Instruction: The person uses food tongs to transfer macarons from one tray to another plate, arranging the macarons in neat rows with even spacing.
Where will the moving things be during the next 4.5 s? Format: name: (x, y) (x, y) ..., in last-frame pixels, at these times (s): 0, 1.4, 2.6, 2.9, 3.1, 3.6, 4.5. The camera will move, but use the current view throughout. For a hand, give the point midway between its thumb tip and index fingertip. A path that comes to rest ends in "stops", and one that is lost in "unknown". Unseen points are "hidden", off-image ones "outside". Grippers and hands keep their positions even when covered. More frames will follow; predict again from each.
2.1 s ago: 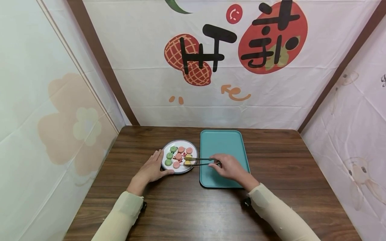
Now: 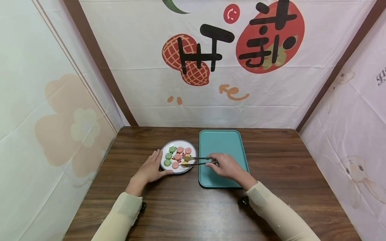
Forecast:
metal food tongs: (199, 161) (227, 155) (250, 155) (255, 155) (258, 153) (263, 154) (267, 156)
left hand: (160, 160) (156, 158) (148, 157) stops
right hand: (198, 162) (226, 159) (249, 160) (254, 160) (256, 160) (263, 159) (265, 162)

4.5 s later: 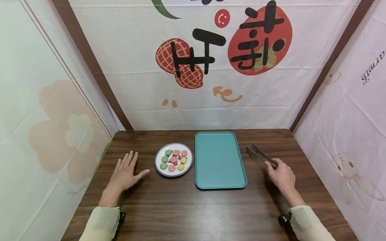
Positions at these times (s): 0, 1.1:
right hand: (260, 162) (255, 168)

